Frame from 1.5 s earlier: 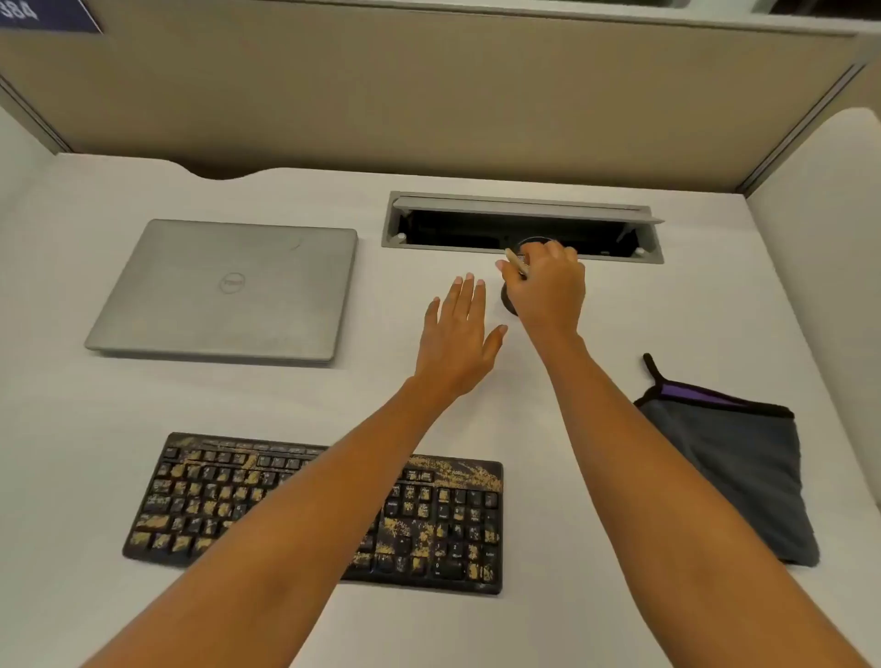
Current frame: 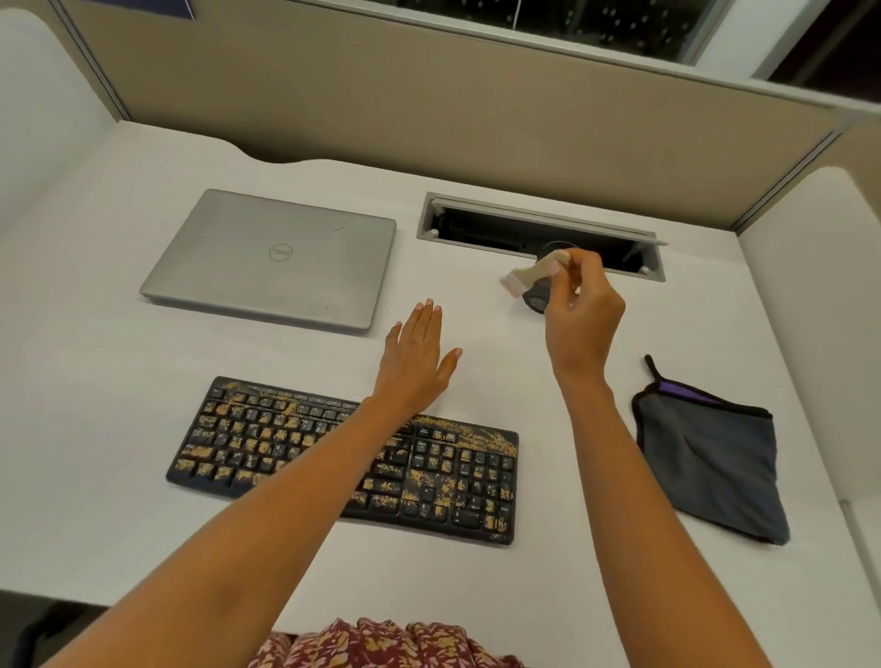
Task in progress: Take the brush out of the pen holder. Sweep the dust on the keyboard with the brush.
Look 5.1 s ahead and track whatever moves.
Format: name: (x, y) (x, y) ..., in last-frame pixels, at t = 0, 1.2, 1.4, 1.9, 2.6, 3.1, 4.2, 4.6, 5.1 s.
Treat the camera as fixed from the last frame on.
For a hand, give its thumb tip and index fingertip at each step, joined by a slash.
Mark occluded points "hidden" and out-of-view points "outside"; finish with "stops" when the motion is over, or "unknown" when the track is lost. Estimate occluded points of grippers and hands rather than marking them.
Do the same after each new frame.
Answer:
small wooden-handled brush: (535, 273) (246, 376) (216, 366) (195, 357) (199, 355) (190, 358) (201, 357) (243, 363) (253, 366)
left hand: (451, 350)/(429, 309) (201, 468)/(171, 408) (201, 491)/(170, 412) (203, 490)/(183, 417) stops
right hand: (556, 268)/(558, 260) (265, 352)/(263, 344) (232, 344)/(231, 338) (208, 339)/(209, 331) (207, 340)/(205, 326) (203, 343)/(199, 331) (219, 346)/(214, 334) (257, 348)/(253, 332) (268, 353)/(265, 338)

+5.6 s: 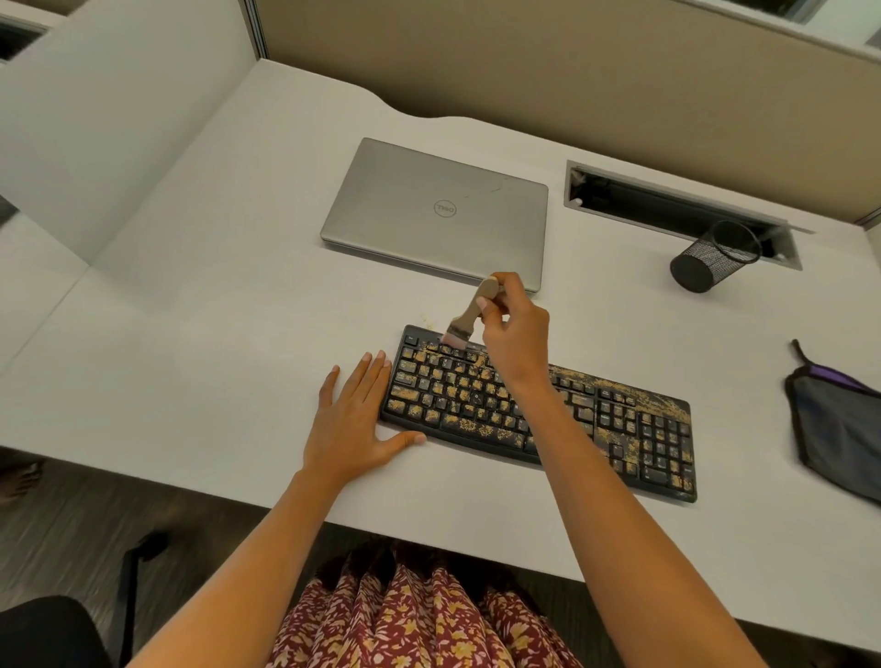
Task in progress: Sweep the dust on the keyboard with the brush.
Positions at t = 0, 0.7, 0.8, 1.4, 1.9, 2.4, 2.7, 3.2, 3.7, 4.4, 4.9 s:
small wooden-handled brush: (471, 313) (501, 323) (510, 324) (500, 321) (534, 324) (496, 330) (515, 330) (546, 330) (589, 344) (587, 350) (616, 362)
left hand: (424, 429)/(387, 362) (424, 430)/(387, 362) (423, 431)/(388, 362) (423, 430)/(387, 362) (422, 430)/(386, 362) (421, 430)/(387, 361) (422, 430)/(387, 361) (430, 437)/(386, 364) (450, 444)/(388, 372) (487, 449)/(427, 365) (561, 465)/(514, 385)
right hand: (490, 301)/(489, 286) (521, 310)/(520, 295) (532, 311)/(532, 295) (508, 309)/(504, 293) (551, 319)/(552, 306) (511, 325)/(507, 312) (534, 323)/(531, 311) (564, 323)/(566, 309) (610, 337)/(611, 323) (609, 343)/(610, 329) (642, 356)/(642, 344)

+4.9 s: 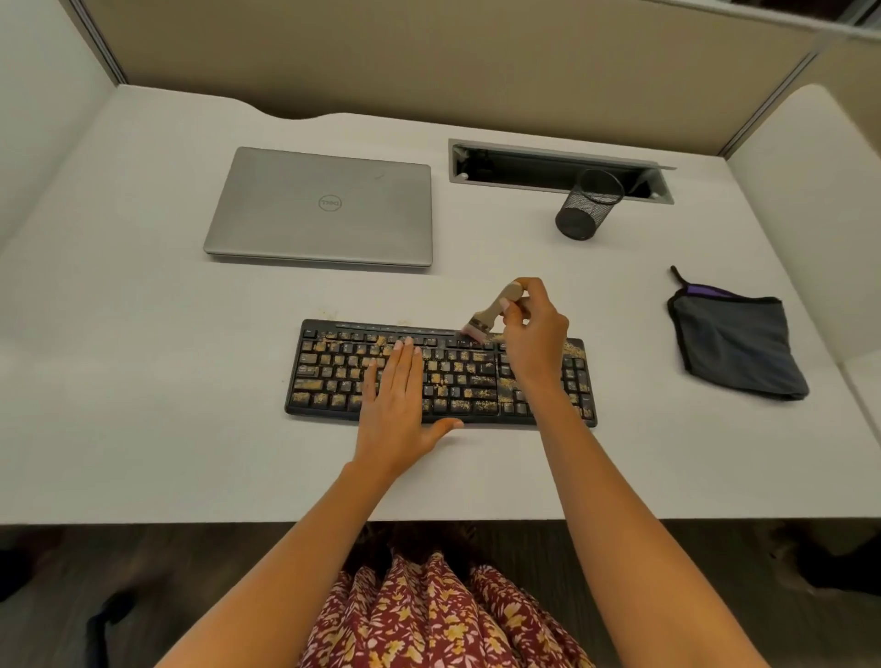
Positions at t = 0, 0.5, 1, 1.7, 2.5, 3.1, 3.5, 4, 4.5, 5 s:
small wooden-handled brush: (491, 313) (504, 312) (510, 310) (490, 298) (530, 313) (554, 312) (553, 313) (568, 316) (573, 313) (587, 319)
left hand: (462, 418)/(412, 355) (482, 415)/(434, 352) (490, 421)/(438, 352) (502, 411)/(451, 345) (514, 399)/(471, 342) (523, 402)/(482, 347) (525, 401)/(487, 346) (532, 390)/(494, 337) (541, 375)/(505, 329) (543, 376)/(507, 330)
right hand: (512, 302)/(510, 292) (523, 302)/(521, 292) (529, 301)/(528, 292) (508, 290)/(507, 280) (553, 304)/(553, 293) (575, 302)/(576, 292) (574, 303)/(575, 293) (586, 306)/(585, 295) (594, 303)/(593, 294) (608, 312)/(608, 300)

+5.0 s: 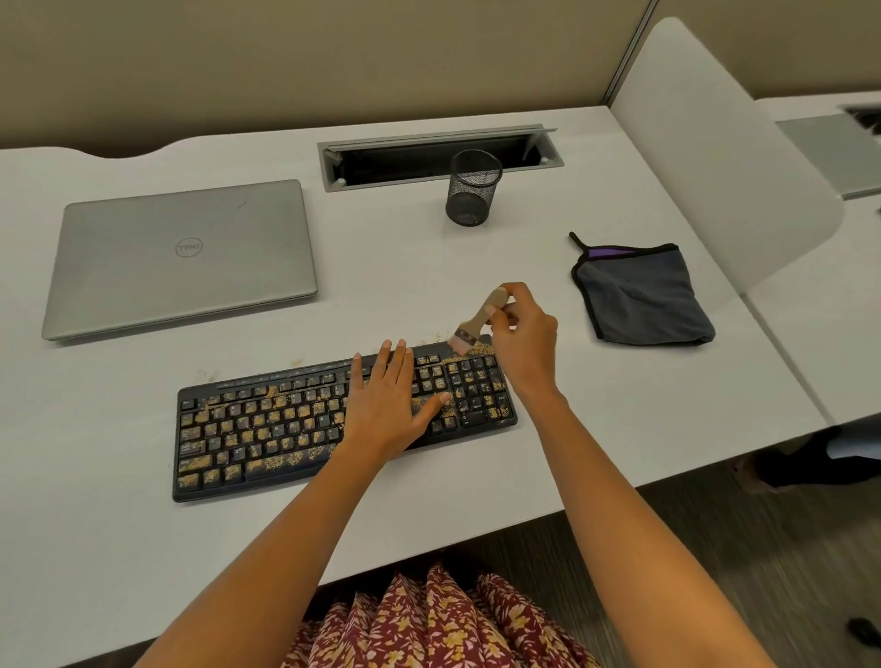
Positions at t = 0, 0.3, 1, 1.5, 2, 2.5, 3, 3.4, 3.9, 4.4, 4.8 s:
small wooden-handled brush: (478, 321) (489, 309) (438, 325) (447, 324) (442, 321) (422, 335) (471, 317) (488, 323) (468, 325) (499, 312) (512, 321)
left hand: (445, 391)/(407, 345) (445, 394)/(408, 345) (437, 396)/(397, 346) (435, 399)/(397, 347) (433, 399)/(397, 347) (433, 398)/(398, 347) (435, 399)/(397, 347) (435, 398)/(399, 346) (434, 396)/(399, 347) (430, 390)/(401, 345) (426, 387)/(400, 344)
right hand: (496, 309)/(494, 297) (503, 301)/(502, 289) (455, 310)/(454, 300) (461, 306)/(457, 295) (453, 299)/(448, 285) (433, 318)/(427, 305) (491, 303)/(487, 291) (508, 311)/(507, 297) (496, 315)/(491, 305) (520, 301)/(517, 293) (536, 311)/(533, 301)

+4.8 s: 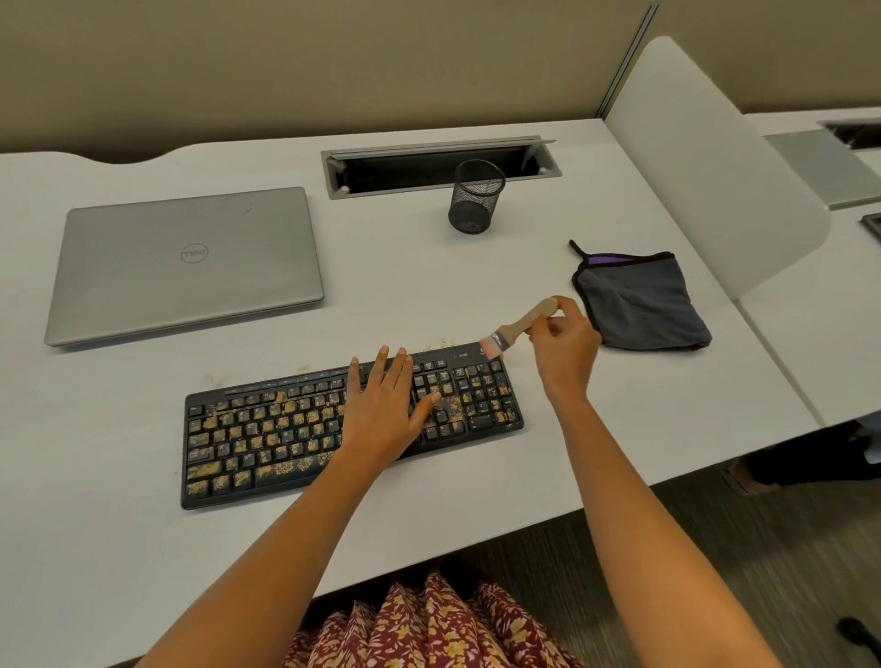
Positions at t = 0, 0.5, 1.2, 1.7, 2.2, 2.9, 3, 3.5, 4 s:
small wooden-handled brush: (519, 326) (480, 319) (480, 323) (524, 324) (462, 331) (476, 328) (498, 329) (424, 325) (320, 344)
left hand: (436, 391)/(408, 349) (435, 390)/(407, 353) (434, 390)/(408, 352) (431, 391)/(407, 351) (430, 391)/(406, 353) (429, 391)/(406, 351) (428, 391)/(406, 350) (369, 393)/(343, 354) (269, 410)/(241, 377)
right hand: (543, 317)/(539, 307) (502, 309)/(496, 300) (504, 313)/(500, 304) (546, 315)/(543, 306) (484, 322)/(480, 312) (503, 319)/(499, 310) (522, 319)/(518, 310) (426, 315)/(423, 319) (327, 325)/(325, 317)

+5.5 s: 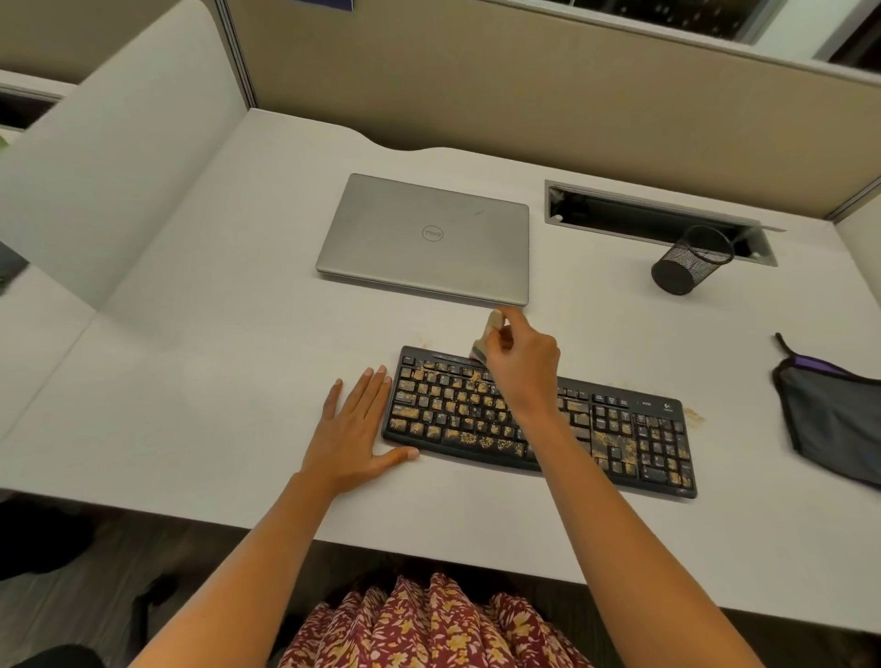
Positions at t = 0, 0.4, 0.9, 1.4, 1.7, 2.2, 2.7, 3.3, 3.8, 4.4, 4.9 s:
small wooden-handled brush: (487, 335) (441, 333) (434, 345) (436, 348) (442, 343) (447, 355) (456, 357) (471, 359) (483, 362) (483, 364) (475, 348)
right hand: (490, 328)/(488, 323) (451, 322)/(448, 316) (448, 341)/(435, 333) (450, 345)/(441, 338) (460, 335)/(451, 325) (466, 347)/(456, 341) (470, 352)/(461, 347) (490, 357)/(480, 352) (498, 360)/(488, 354) (499, 362)/(490, 357) (488, 343)/(481, 337)

